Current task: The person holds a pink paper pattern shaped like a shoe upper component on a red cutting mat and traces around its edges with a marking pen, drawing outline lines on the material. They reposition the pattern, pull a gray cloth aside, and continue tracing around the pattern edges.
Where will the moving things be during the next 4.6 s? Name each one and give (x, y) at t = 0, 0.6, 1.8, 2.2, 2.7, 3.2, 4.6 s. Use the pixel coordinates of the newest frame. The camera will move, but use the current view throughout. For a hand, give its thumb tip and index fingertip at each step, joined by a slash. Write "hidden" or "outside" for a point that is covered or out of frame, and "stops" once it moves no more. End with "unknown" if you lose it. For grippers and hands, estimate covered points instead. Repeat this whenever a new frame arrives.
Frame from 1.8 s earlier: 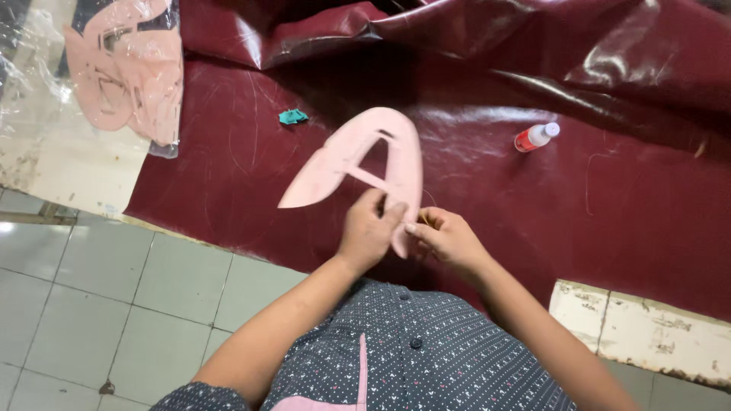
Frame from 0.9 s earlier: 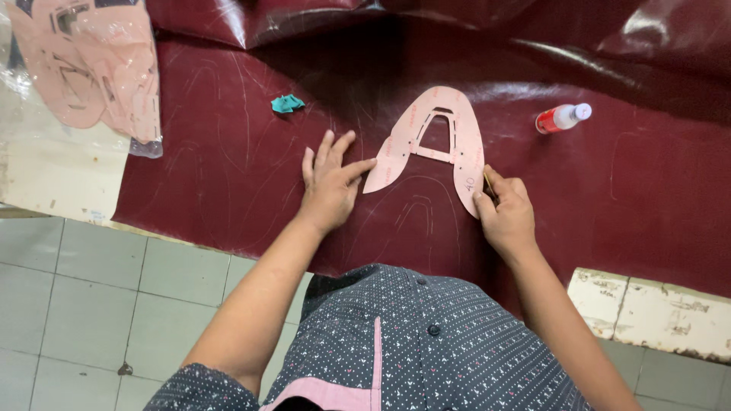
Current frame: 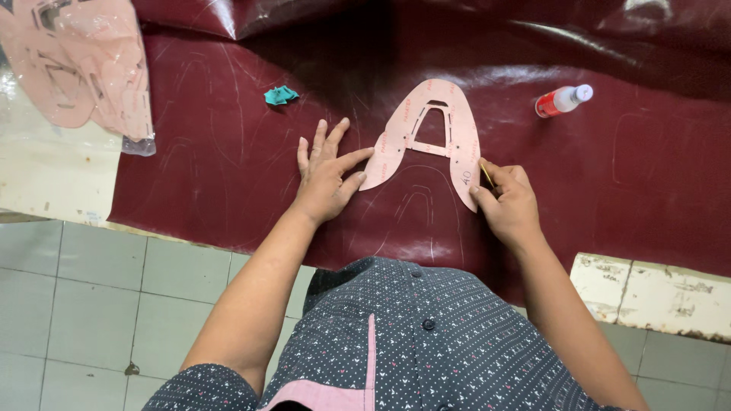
thin gold marking pen: (487, 175) (489, 172) (486, 174) (488, 174) (488, 174) (488, 174) (489, 156)
left hand: (363, 178)/(371, 154) (359, 165)/(375, 149) (366, 178)/(374, 152) (361, 168)/(375, 149) (369, 176)/(375, 151) (366, 176)/(374, 151) (458, 210)/(472, 163)
right hand: (474, 191)/(482, 161) (476, 186)/(484, 158) (474, 187)/(482, 160) (474, 186)/(482, 160) (475, 187)/(484, 160) (474, 187)/(483, 159) (486, 163)/(485, 150)

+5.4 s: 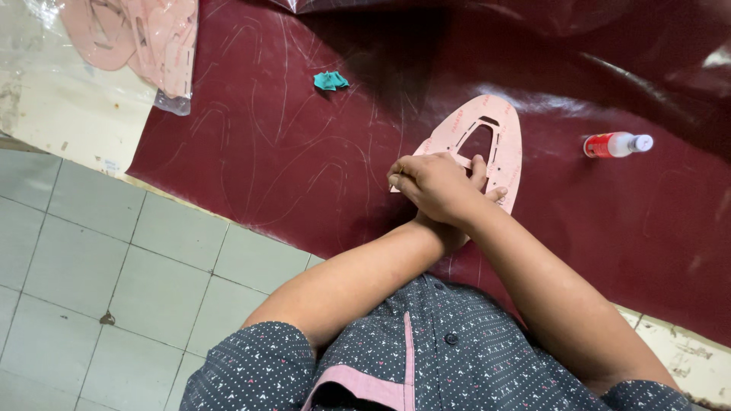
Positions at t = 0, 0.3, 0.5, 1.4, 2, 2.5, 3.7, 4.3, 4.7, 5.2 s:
pink shoe upper pattern: (477, 143) (487, 142) (458, 153) (475, 156) (470, 153) (468, 152) (467, 153) (468, 148) stops
thin gold marking pen: hidden hidden hidden (530, 227) (518, 254) (499, 189) (501, 137) (466, 162) (467, 170) (460, 166)
left hand: (490, 214)/(507, 189) (496, 224)/(504, 180) (487, 238)/(505, 192) (480, 247)/(506, 201) (467, 241)/(478, 180) (460, 237)/(473, 182) (460, 234)/(469, 186) (462, 236)/(469, 189) (459, 235)/(467, 192) (459, 237)/(460, 205)
right hand: (393, 180)/(396, 175) (412, 162)/(412, 165) (449, 120)/(449, 123) (529, 230)/(528, 228) (511, 255)/(511, 250) (498, 191)/(501, 188) (500, 137)/(504, 135) (469, 164)/(469, 160) (468, 172)/(468, 166) (458, 170)/(462, 166)

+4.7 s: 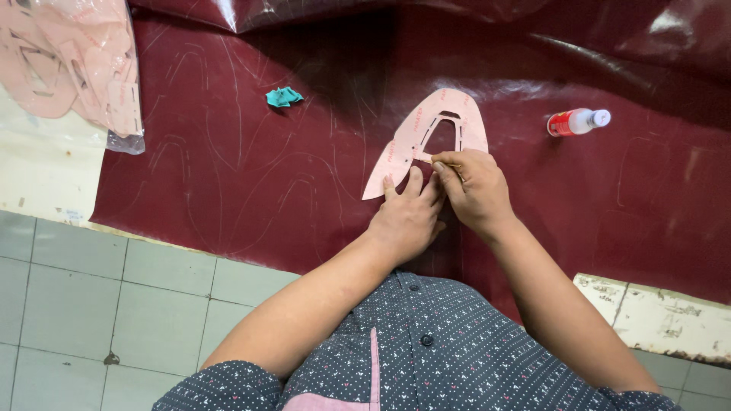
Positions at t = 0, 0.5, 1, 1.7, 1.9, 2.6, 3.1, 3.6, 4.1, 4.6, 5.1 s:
pink shoe upper pattern: (439, 140) (438, 139) (439, 139) (440, 134) (442, 134) (450, 136) (453, 126) (454, 126) (453, 131) stops
thin gold marking pen: (437, 163) (429, 161) (439, 158) (455, 157) (444, 157) (389, 195) (443, 138) (435, 148) (449, 128) (454, 104) (453, 105)
left hand: (441, 227)/(443, 184) (441, 230)/(439, 197) (441, 226)/(444, 180) (388, 166)/(401, 149) (387, 163)/(400, 150) (393, 171)/(407, 146) (400, 158)/(407, 148) (410, 152)/(418, 139) (413, 153)/(418, 139) (413, 152)/(423, 136) (413, 153)/(426, 133)
right hand: (438, 165)/(437, 160) (427, 165)/(431, 160) (443, 160)/(443, 155) (449, 159)/(443, 153) (438, 158)/(437, 151) (394, 205)/(390, 196) (447, 141)/(445, 135) (438, 151)/(438, 144) (453, 130)/(454, 126) (453, 104)/(456, 103) (455, 105)/(458, 102)

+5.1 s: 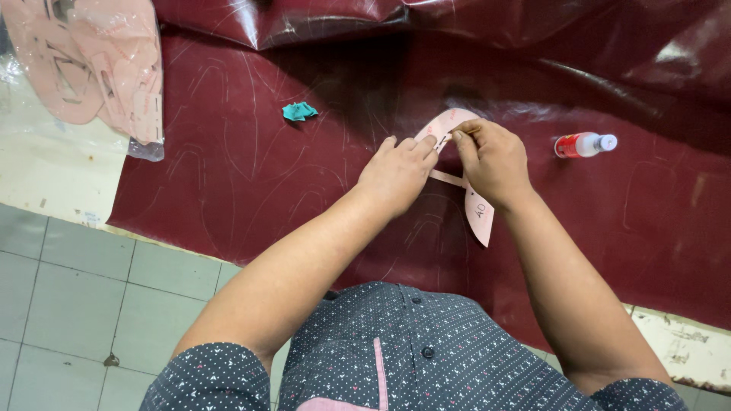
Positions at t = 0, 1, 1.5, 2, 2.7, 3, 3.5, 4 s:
thin gold marking pen: (456, 134) (479, 136) (478, 155) (477, 177) (485, 187) (482, 194) (558, 179) hidden
small bottle with red label: (584, 145) (584, 145) (584, 145) (584, 145) (584, 145) (584, 145) (584, 145) (605, 175)
left hand: (415, 176)/(429, 158) (419, 177)/(439, 158) (418, 179)/(440, 174) (420, 176)/(440, 174) (415, 172)/(436, 171) (414, 172)/(435, 170) (395, 176)/(420, 162) (346, 213)/(336, 175)
right hand: (457, 134)/(460, 131) (483, 136)/(484, 135) (479, 152)/(481, 152) (478, 171)/(480, 171) (489, 187)/(491, 182) (482, 196)/(483, 191) (551, 179)/(555, 166) (563, 150)/(595, 136)

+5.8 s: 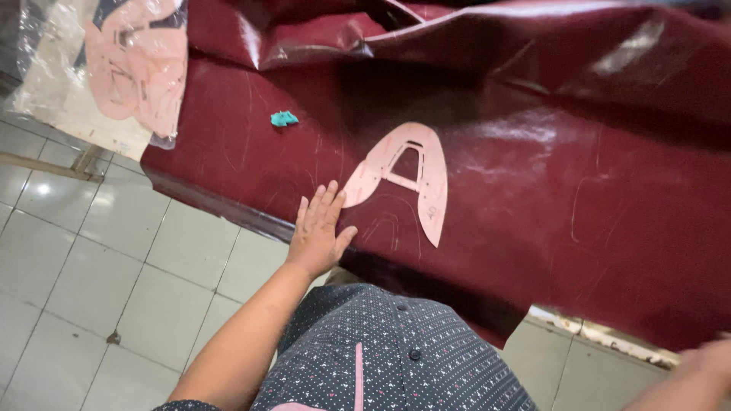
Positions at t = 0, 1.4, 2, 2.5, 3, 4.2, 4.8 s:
pink shoe upper pattern: (404, 169) (404, 169) (404, 169) (404, 169) (404, 169) (404, 169) (437, 237)
burgundy leather sheet with gray backing: (440, 148) (444, 173) (440, 191) (432, 204) (441, 153) (447, 174) (444, 193)
left hand: (353, 231)/(340, 192) (315, 23)/outside (302, 61)/(307, 46) (295, 27)/(297, 12) outside outside (386, 255)/(397, 219)
right hand: (718, 314)/(729, 310) (647, 81)/(631, 48) outside/(717, 130) (655, 121)/(661, 102) (717, 57)/(726, 42) outside (451, 281)/(487, 241)

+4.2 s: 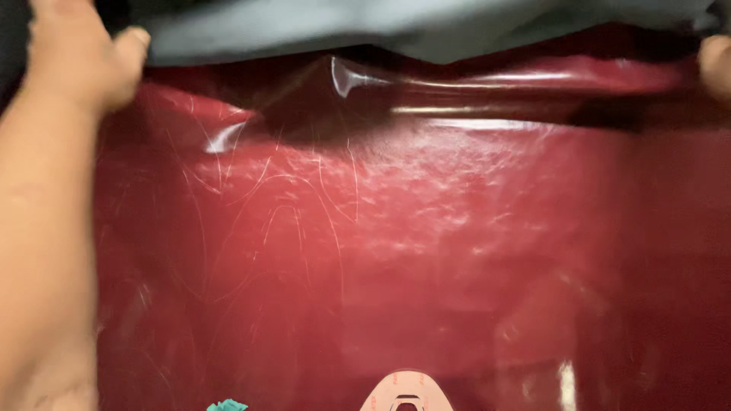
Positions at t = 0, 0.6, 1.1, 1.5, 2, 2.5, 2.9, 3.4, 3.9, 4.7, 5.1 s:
pink shoe upper pattern: (407, 398) outside (483, 402) (519, 392) outside outside outside outside outside (518, 352) (519, 363)
thin gold marking pen: hidden hidden hidden hidden outside outside outside (444, 383) (436, 382) hidden hidden
burgundy leather sheet with gray backing: (400, 217) (401, 253) stops
left hand: (136, 23)/outside outside/(355, 387) outside/(317, 387) outside/(317, 378) outside/(313, 376) outside/(312, 379) unknown
right hand: (642, 63)/(653, 60) outside/(456, 363) outside/(548, 404) outside/(555, 399) outside outside outside (423, 374)/(427, 369) (414, 371)/(418, 368) (549, 408)/(568, 393) outside/(566, 397)

